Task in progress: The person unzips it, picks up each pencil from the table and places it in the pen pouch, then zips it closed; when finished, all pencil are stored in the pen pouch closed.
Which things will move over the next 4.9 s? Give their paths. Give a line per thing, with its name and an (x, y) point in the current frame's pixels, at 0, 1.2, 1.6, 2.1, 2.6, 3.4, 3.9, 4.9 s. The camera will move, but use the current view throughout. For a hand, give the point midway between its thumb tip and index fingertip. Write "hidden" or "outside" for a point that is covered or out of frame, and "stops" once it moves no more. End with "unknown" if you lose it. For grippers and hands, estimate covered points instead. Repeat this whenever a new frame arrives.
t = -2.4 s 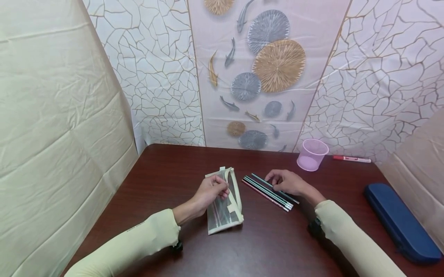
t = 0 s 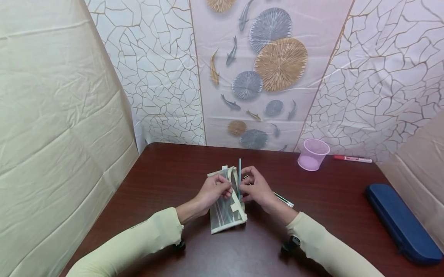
dark green and white striped pencil: (279, 196) (279, 196) (279, 196) (279, 196) (279, 196) (276, 188) (276, 187) (247, 175)
right hand: (244, 179) (251, 174) (268, 168) (273, 179) (272, 185) (273, 184) (272, 184) (251, 172)

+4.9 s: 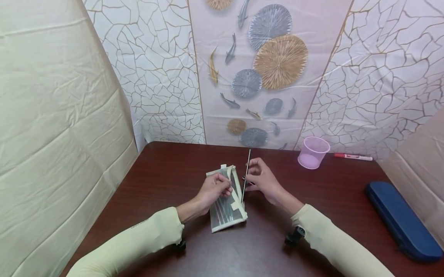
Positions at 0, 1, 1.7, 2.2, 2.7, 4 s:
dark green and white striped pencil: (246, 175) (234, 179) hidden hidden hidden hidden
right hand: (251, 171) (237, 186) (251, 177) (267, 175) (269, 183) (271, 182)

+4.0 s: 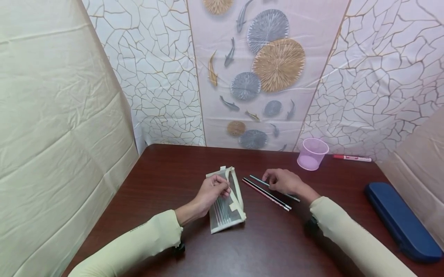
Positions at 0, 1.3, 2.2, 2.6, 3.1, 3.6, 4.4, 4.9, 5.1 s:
teal pencil: (274, 188) (247, 170) (236, 179) hidden hidden hidden hidden hidden hidden
right hand: (270, 183) (253, 164) (241, 185) (239, 186) (257, 174) (271, 182) (269, 188) stops

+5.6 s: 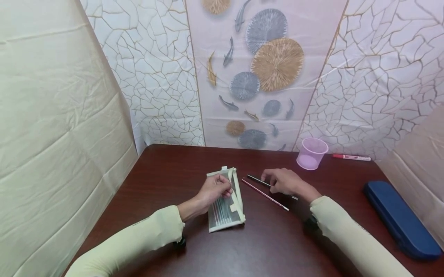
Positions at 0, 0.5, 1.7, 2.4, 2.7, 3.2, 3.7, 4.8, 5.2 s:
black pencil: (272, 187) (264, 172) (238, 183) hidden hidden hidden hidden hidden hidden
right hand: (270, 184) (264, 168) (243, 186) (246, 180) (259, 175) (266, 180) (265, 186) stops

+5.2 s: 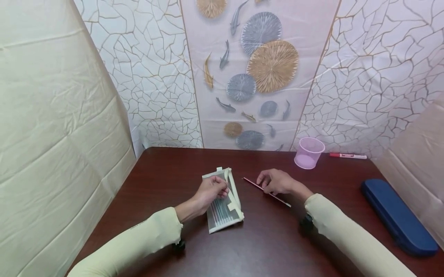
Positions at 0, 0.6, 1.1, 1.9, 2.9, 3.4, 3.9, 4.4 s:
red and pink pencil: (267, 192) (244, 181) (236, 183) hidden hidden hidden hidden hidden
left hand: (231, 185) (231, 184) (230, 183) (229, 183) (230, 182) (241, 198) (239, 223) (234, 220)
right hand: (265, 187) (246, 172) (240, 178) (235, 184) (246, 214) (248, 217) (245, 228) (245, 218)

